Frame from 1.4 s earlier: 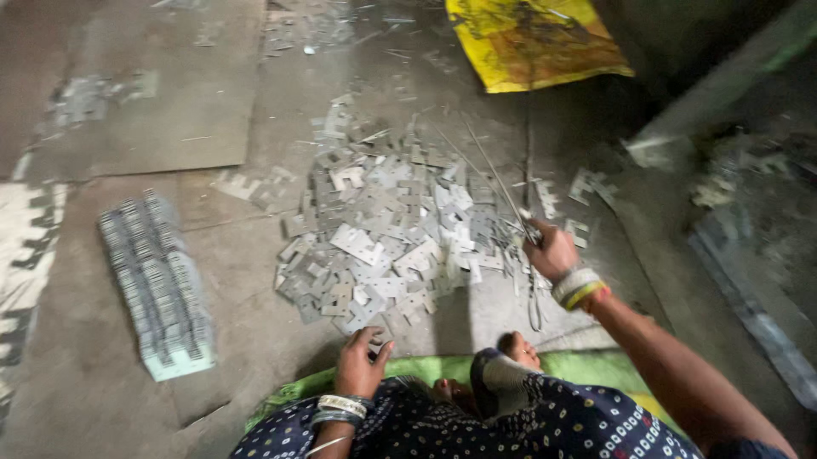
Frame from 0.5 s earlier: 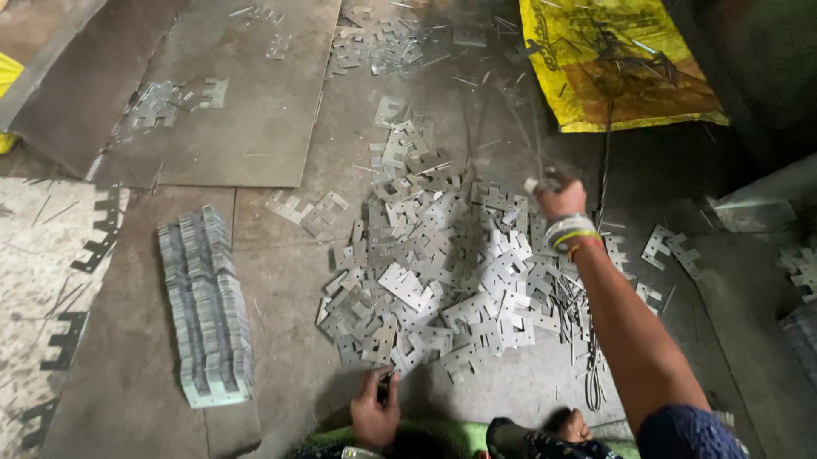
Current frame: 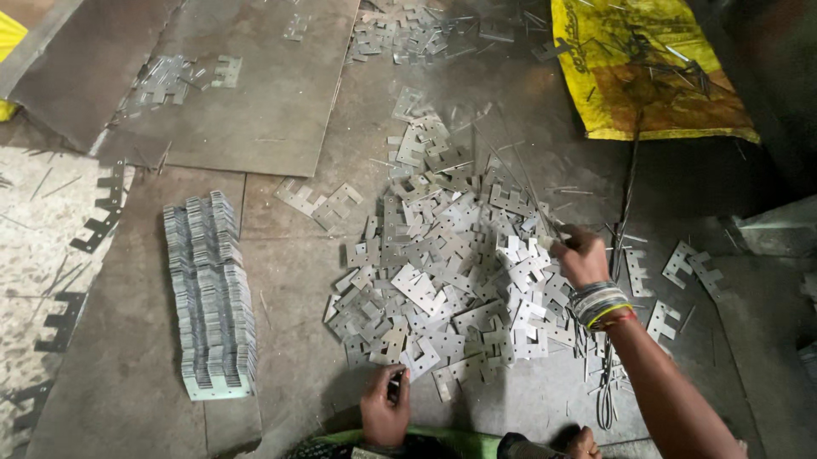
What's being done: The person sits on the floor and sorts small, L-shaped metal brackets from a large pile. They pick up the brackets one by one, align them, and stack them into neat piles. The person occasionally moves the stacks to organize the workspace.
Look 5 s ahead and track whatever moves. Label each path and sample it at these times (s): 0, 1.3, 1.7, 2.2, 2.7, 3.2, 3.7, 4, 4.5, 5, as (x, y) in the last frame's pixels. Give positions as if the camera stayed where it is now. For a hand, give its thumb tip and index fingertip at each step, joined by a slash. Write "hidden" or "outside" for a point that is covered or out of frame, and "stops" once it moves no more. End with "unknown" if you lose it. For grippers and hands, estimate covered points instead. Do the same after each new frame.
long U-shaped metal wire: (529, 194) (394, 238) (457, 296) (480, 292) (473, 292) (473, 291) (469, 293) (459, 290) (509, 246) (497, 202)
left hand: (406, 374)/(403, 369) (405, 399)/(399, 396) (407, 399)/(398, 396) (428, 389)/(419, 387) (430, 393)/(424, 388) (430, 392)/(421, 384) (421, 389)/(413, 389) (418, 386)/(408, 384) stops
right hand: (547, 241)/(555, 226) (443, 298)/(443, 271) (530, 342)/(527, 318) (556, 362)/(549, 336) (551, 359)/(546, 335) (550, 358)/(546, 334) (540, 353)/(534, 328) (528, 350)/(528, 325) (528, 295)/(540, 283) (518, 255)/(526, 241)

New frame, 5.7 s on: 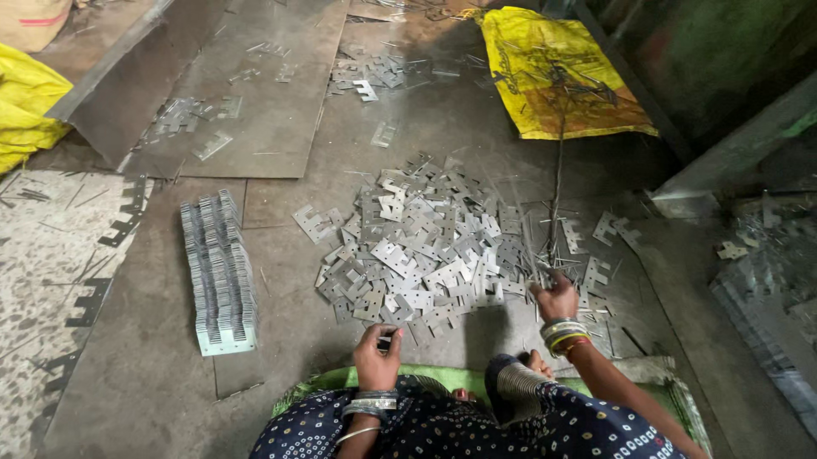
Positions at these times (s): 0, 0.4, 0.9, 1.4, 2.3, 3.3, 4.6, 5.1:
long U-shaped metal wire: (526, 235) (605, 262) (611, 279) (617, 275) (618, 273) (610, 268) stops
left hand: (400, 330)/(394, 330) (408, 328)/(403, 327) (414, 328)/(408, 325) (409, 330)/(404, 328) (428, 329)/(423, 327) (398, 343)/(399, 347) (385, 329)/(403, 322) (395, 327)/(406, 323)
right hand: (532, 286)/(543, 268) (595, 315)/(616, 306) (607, 331)/(629, 324) (627, 328)/(641, 325) (624, 327)/(640, 319) (462, 286)/(450, 283) (482, 301)/(494, 283) (483, 299)/(475, 287)

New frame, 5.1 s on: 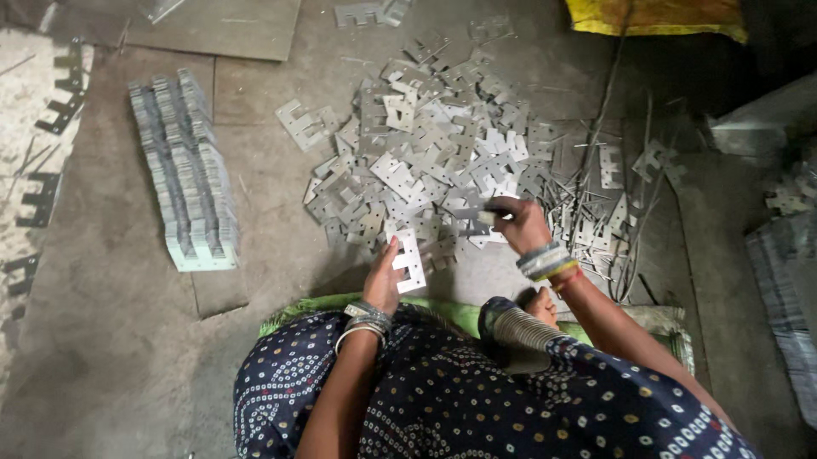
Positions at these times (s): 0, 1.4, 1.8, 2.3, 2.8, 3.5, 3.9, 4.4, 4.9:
small stack of E-shaped metal plates: (407, 260) (396, 259) (382, 261) (382, 258) (370, 263) (368, 264) (385, 260) stops
E-shaped metal plate: hidden hidden hidden hidden hidden (445, 258) (440, 245) (431, 231) hidden
left hand: (392, 241)/(405, 237) (371, 235)/(394, 235) (337, 238)/(383, 231) (327, 243)/(378, 237) (329, 244)/(355, 228) (349, 238)/(361, 237) (342, 238)/(385, 239) (347, 235)/(386, 236) (348, 231)/(382, 234)
right hand: (492, 219)/(486, 205) (451, 237)/(446, 229) (428, 235)/(429, 213) (439, 238)/(442, 220) (443, 247)/(442, 229) (431, 230)/(425, 215) (453, 256)/(449, 231) (434, 246)/(441, 227) (463, 219)/(457, 203)

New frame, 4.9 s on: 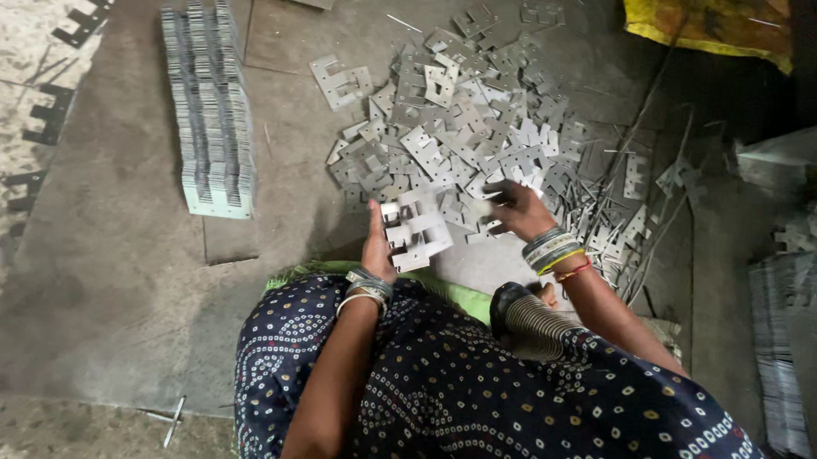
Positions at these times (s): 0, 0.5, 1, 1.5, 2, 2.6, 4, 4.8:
small stack of E-shaped metal plates: (407, 236) (415, 239) (414, 238) (413, 239) (414, 241) (413, 255) (415, 241) (415, 242)
E-shaped metal plate: hidden (505, 218) (461, 216) hidden hidden hidden hidden hidden
E-shaped metal plate: hidden hidden hidden (491, 195) (478, 223) hidden hidden hidden
left hand: (371, 203)/(403, 212) (393, 206)/(416, 213) (395, 206)/(421, 215) (390, 205)/(418, 214) (407, 214)/(415, 218) (400, 214)/(418, 222) (386, 205)/(413, 211) (389, 204)/(420, 218)
right hand: (491, 209)/(486, 192) (525, 222)/(522, 204) (485, 227)/(479, 209) (532, 216)/(513, 204) (501, 220)/(502, 205) (491, 214)/(494, 200) (481, 230)/(494, 212) (480, 223)/(478, 214)

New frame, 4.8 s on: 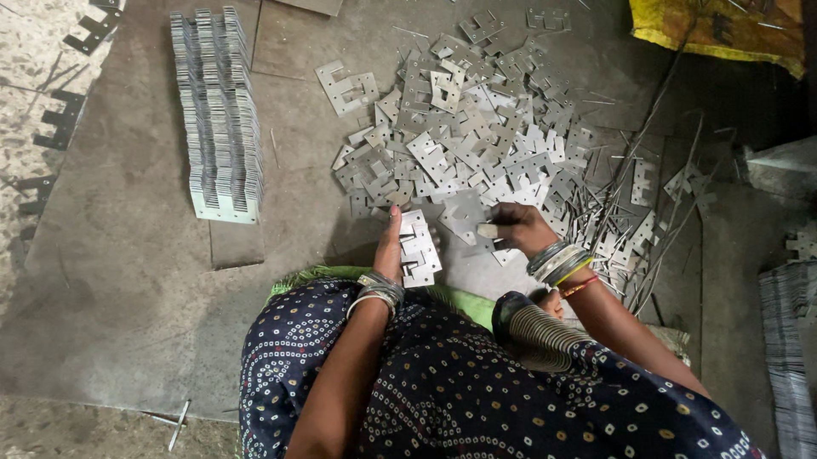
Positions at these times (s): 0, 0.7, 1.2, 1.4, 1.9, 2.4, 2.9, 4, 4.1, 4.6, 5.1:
left hand: (392, 209)/(423, 223) (390, 209)/(423, 217) (395, 211)/(426, 223) (398, 212)/(405, 215) (387, 213)/(413, 212) (412, 228)/(415, 223) (404, 220)/(423, 229) (415, 221)/(432, 228) (415, 224)/(428, 226) (401, 220)/(417, 222) (406, 219)/(421, 224)
right hand: (483, 229)/(481, 219) (513, 244)/(515, 229) (468, 244)/(475, 215) (480, 245)/(478, 219) (537, 193)/(528, 165) (548, 202)/(545, 190) (519, 184)/(518, 155) (491, 214)/(505, 188) (496, 213)/(507, 192) (507, 209)/(519, 186) (504, 232)/(527, 222)

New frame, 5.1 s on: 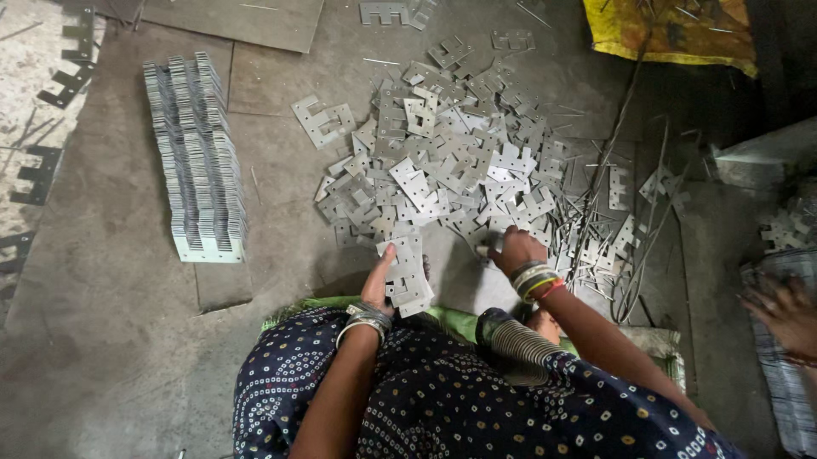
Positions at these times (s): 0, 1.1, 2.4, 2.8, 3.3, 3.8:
left hand: (391, 247)/(407, 250) (409, 257)/(404, 244) (395, 253)/(403, 252) (407, 261)/(413, 258) (403, 247)/(416, 247) (387, 244)/(413, 239)
right hand: (489, 250)/(511, 238) (478, 249)/(484, 230) (560, 241)/(560, 224) (551, 220)/(529, 197) (521, 239)/(509, 220) (505, 239)/(518, 221)

